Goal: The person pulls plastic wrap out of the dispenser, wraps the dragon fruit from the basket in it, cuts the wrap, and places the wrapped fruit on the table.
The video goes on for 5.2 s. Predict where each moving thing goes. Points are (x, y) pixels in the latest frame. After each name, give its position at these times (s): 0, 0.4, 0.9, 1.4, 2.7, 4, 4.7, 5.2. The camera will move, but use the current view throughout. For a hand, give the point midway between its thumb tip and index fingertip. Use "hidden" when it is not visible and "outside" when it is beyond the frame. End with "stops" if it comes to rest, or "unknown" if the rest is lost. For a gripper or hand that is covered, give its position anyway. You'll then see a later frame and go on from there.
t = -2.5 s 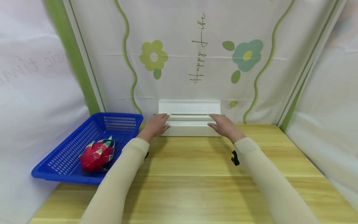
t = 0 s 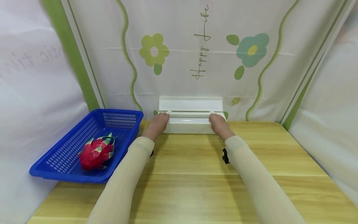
left hand: (166, 120) (165, 119) (168, 121) (167, 122) (164, 125) (164, 125) stops
right hand: (211, 122) (212, 120) (209, 120) (209, 122) (211, 123) (215, 125) stops

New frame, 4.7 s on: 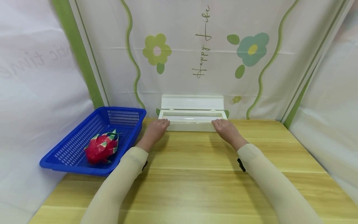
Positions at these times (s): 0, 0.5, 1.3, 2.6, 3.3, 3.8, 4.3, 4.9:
clear plastic wrap sheet: (191, 121) (191, 121) (192, 123) (192, 126) (192, 128) (192, 129) stops
left hand: (166, 124) (166, 125) (164, 128) (162, 133) (160, 136) (159, 138) (158, 139) (155, 141)
right hand: (215, 123) (216, 125) (218, 127) (222, 132) (224, 135) (226, 138) (230, 139) (234, 143)

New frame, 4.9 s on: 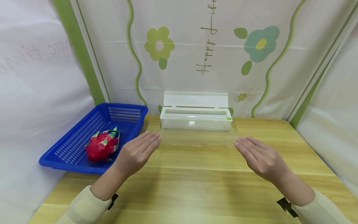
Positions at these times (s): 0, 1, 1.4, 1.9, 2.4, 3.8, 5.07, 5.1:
clear plastic wrap sheet: (197, 132) (197, 136) (197, 138) (196, 140) (196, 145) (195, 153) stops
left hand: (157, 142) (157, 148) (159, 152) (159, 154) (160, 163) (161, 179) (165, 184) (165, 184)
right hand: (241, 146) (243, 152) (243, 156) (240, 160) (238, 168) (231, 185) (226, 187) (226, 187)

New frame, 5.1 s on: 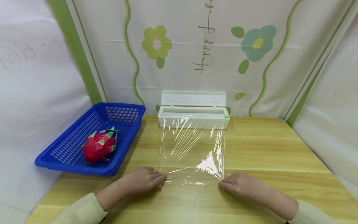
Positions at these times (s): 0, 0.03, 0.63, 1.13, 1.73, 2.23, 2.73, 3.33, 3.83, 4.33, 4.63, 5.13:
left hand: (163, 183) (163, 183) (159, 179) (161, 175) (160, 176) (161, 175) (158, 170) (130, 145) (109, 136) (98, 137) stops
right hand: (224, 186) (224, 186) (221, 181) (220, 174) (226, 169) unknown

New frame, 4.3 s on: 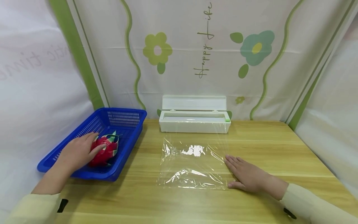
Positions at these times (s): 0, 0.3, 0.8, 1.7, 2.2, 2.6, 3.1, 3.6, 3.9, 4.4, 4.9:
red and green dragon fruit: (101, 150) (101, 150) (101, 150) (101, 150) (101, 148) (102, 139) (100, 136) (99, 131) (98, 130) (98, 128) (102, 127)
left hand: (99, 142) (101, 142) (101, 141) (102, 145) (103, 144) (104, 140) (103, 139) (101, 136) (100, 134) (100, 133) (103, 132)

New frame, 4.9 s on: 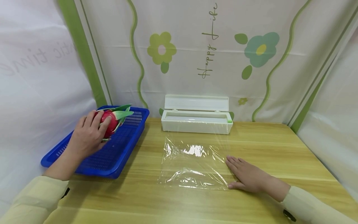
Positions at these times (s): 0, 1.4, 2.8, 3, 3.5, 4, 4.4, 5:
red and green dragon fruit: (106, 124) (136, 124) (176, 136) (180, 137) (189, 143) (194, 143) (194, 143) (197, 143)
left hand: (106, 129) (136, 131) (174, 145) (178, 147) (188, 151) (192, 151) (192, 150) (195, 149)

